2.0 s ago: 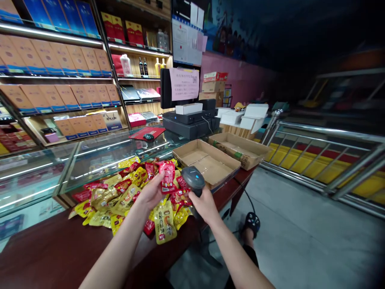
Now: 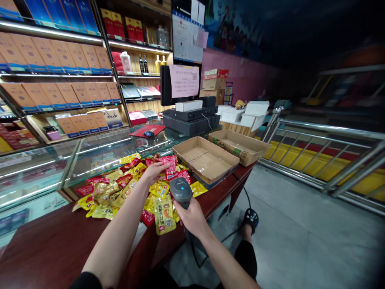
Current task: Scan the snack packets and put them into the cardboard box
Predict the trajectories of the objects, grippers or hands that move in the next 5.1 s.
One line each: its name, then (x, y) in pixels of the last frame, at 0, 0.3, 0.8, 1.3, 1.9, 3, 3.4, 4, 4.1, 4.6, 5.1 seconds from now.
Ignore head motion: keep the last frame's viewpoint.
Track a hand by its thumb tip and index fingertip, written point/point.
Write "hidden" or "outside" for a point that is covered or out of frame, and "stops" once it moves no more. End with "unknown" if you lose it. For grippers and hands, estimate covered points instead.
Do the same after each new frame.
gray barcode scanner: (181, 195) (181, 195) (198, 174) (218, 151) (208, 154) (180, 175) (192, 177) (183, 175) (182, 175) stops
small red snack packet: (169, 166) (168, 166) (176, 169) (193, 157) hidden (202, 162) stops
small yellow snack packet: (159, 189) (159, 189) (159, 189) hidden hidden (163, 171) (177, 161) (176, 158) stops
left hand: (171, 165)/(170, 164) (171, 164)/(171, 164) (177, 166)/(177, 166) (197, 152)/(196, 151) (186, 154)/(184, 153) (164, 175)/(161, 170) (177, 161)/(179, 158) (176, 162)/(176, 159) (175, 162)/(175, 159) (174, 157)/(174, 154) (174, 161)/(174, 157)
right hand: (175, 201)/(174, 199) (175, 202)/(175, 201) (190, 177)/(189, 172) (211, 152)/(211, 150) (202, 157)/(202, 155) (174, 181)/(174, 176) (185, 182)/(188, 185) (174, 180)/(177, 181) (173, 179)/(176, 182) (173, 177)/(174, 179) (172, 177)/(174, 178)

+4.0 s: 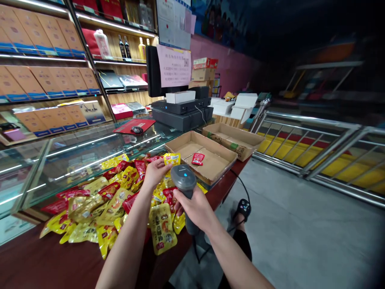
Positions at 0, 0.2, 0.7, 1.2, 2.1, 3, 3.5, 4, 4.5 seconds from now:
gray barcode scanner: (185, 184) (183, 184) (185, 181) (184, 181) (185, 181) (221, 138) (225, 140) (200, 160) (173, 183)
small yellow snack packet: (172, 160) (171, 160) (169, 156) (171, 158) (172, 159) (199, 143) (208, 152) (216, 160) (216, 160)
left hand: (173, 165)/(172, 160) (171, 165)/(170, 160) (170, 160)/(169, 155) (171, 164)/(170, 159) (172, 166)/(172, 161) (205, 142)/(200, 142) (203, 142)/(195, 140) (157, 168)/(155, 164) (159, 209)/(159, 204)
right hand: (174, 190)/(176, 190) (172, 190)/(175, 192) (173, 189)/(173, 190) (172, 189)/(173, 188) (173, 187)/(177, 193) (212, 141)/(212, 139) (218, 143)/(217, 142) unknown

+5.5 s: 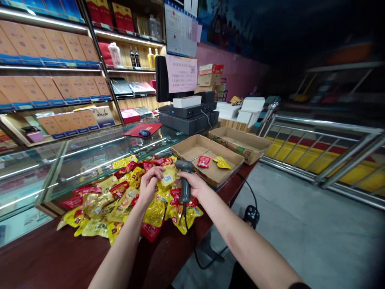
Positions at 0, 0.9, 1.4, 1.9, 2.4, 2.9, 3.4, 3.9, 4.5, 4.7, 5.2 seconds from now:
gray barcode scanner: (185, 173) (190, 163) (193, 162) (189, 186) (183, 196) (183, 196) (182, 195) (203, 160) (218, 132) (209, 138) (185, 170)
long gold snack packet: (168, 178) (170, 167) (173, 172) (176, 166) (174, 165) (175, 166) (174, 166) (182, 165) (194, 155) stops
left hand: (160, 176)/(161, 179) (167, 174)/(167, 173) (165, 175)/(164, 172) (167, 169)/(165, 167) (166, 167)/(164, 165) (165, 167)/(164, 164) (165, 167)/(164, 165) (175, 164)/(173, 161) (190, 137)/(187, 135) (180, 143)/(178, 141) (161, 171)/(160, 167)
right hand: (178, 175)/(179, 173) (182, 166)/(184, 164) (186, 166)/(186, 165) (180, 195)/(182, 195) (172, 207)/(178, 212) (172, 208)/(179, 213) (173, 207)/(176, 211) (197, 164)/(196, 159) (212, 134)/(212, 133) (204, 141)/(203, 139) (178, 175)/(177, 172)

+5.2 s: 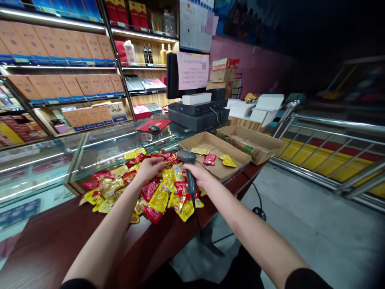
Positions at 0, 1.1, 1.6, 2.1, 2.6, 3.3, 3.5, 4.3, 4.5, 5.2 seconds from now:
gray barcode scanner: (188, 164) (181, 182) (199, 174) (196, 176) (190, 182) (185, 191) (185, 189) (186, 187) (186, 188) (199, 169)
yellow snack packet: (159, 198) (165, 195) (183, 168) (182, 163) (177, 159) stops
left hand: (166, 163)/(166, 160) (170, 193)/(170, 182) (181, 172)/(178, 159) (180, 164)/(176, 166) (175, 160)/(172, 159) stops
right hand: (182, 168)/(181, 165) (173, 188)/(175, 184) (190, 171)/(195, 170) (186, 171)/(190, 171) (180, 188)/(183, 188) (175, 195)/(176, 198) (175, 194)/(177, 197) (175, 193)/(179, 195) (174, 193)/(179, 195) (189, 174)/(190, 169)

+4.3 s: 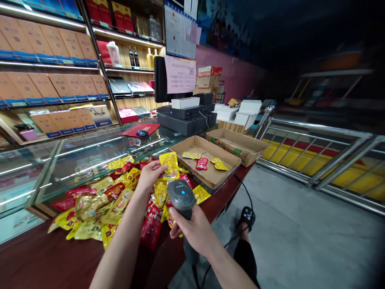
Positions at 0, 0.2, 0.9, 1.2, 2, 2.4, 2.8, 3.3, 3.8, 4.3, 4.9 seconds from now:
gray barcode scanner: (182, 200) (182, 201) (195, 177) (191, 168) (243, 152) (228, 156) (186, 168) (176, 184) (176, 179) (180, 168) (179, 191)
yellow snack packet: (170, 165) (169, 166) (170, 168) (171, 169) (214, 164) stops
yellow snack packet: (161, 192) (161, 192) (161, 192) (161, 192) (161, 192) (161, 192) (161, 192) (159, 193) (157, 185) (165, 172) (166, 166)
left hand: (168, 166)/(166, 163) (168, 166)/(166, 164) (169, 167)/(166, 165) (168, 168)/(167, 167) (217, 155)/(212, 152) (196, 159)/(190, 157) (153, 173)/(152, 169) (156, 190)/(156, 191) (156, 183)/(149, 182) (163, 171)/(161, 169) (165, 166)/(164, 165)
right hand: (170, 208)/(174, 209) (169, 209)/(174, 209) (184, 184)/(185, 177) (184, 171)/(182, 166) (236, 154)/(233, 150) (222, 158)/(219, 154) (181, 172)/(178, 168) (170, 188)/(169, 185) (170, 183)/(168, 179) (175, 171)/(171, 167) (171, 202)/(173, 200)

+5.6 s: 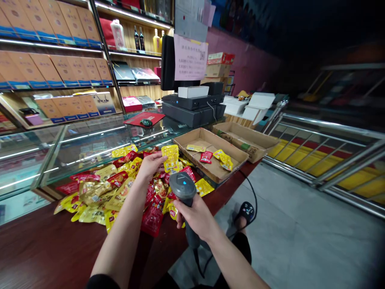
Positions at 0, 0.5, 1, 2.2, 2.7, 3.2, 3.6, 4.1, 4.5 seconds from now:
gray barcode scanner: (183, 190) (183, 191) (195, 165) (218, 138) (177, 168) (167, 184) (166, 182) (170, 175) (175, 178)
yellow snack packet: (171, 158) (170, 159) (173, 160) (207, 150) stops
red snack packet: (145, 197) (145, 197) (145, 197) (145, 197) (145, 197) (146, 192) (147, 188) (153, 173) (156, 166)
left hand: (169, 157)/(168, 155) (168, 157)/(167, 156) (171, 159)/(170, 157) (194, 140)/(189, 139) (154, 166)/(152, 162) (150, 191)/(147, 186) (146, 185)/(147, 174) (155, 167)/(150, 160) (158, 164)/(155, 163)
right hand: (173, 201)/(178, 202) (173, 201)/(177, 210) (188, 169)/(186, 162) (213, 139)/(210, 137) (170, 171)/(168, 168) (161, 189)/(160, 185) (159, 188)/(157, 183) (164, 178)/(162, 171) (167, 186)/(166, 179)

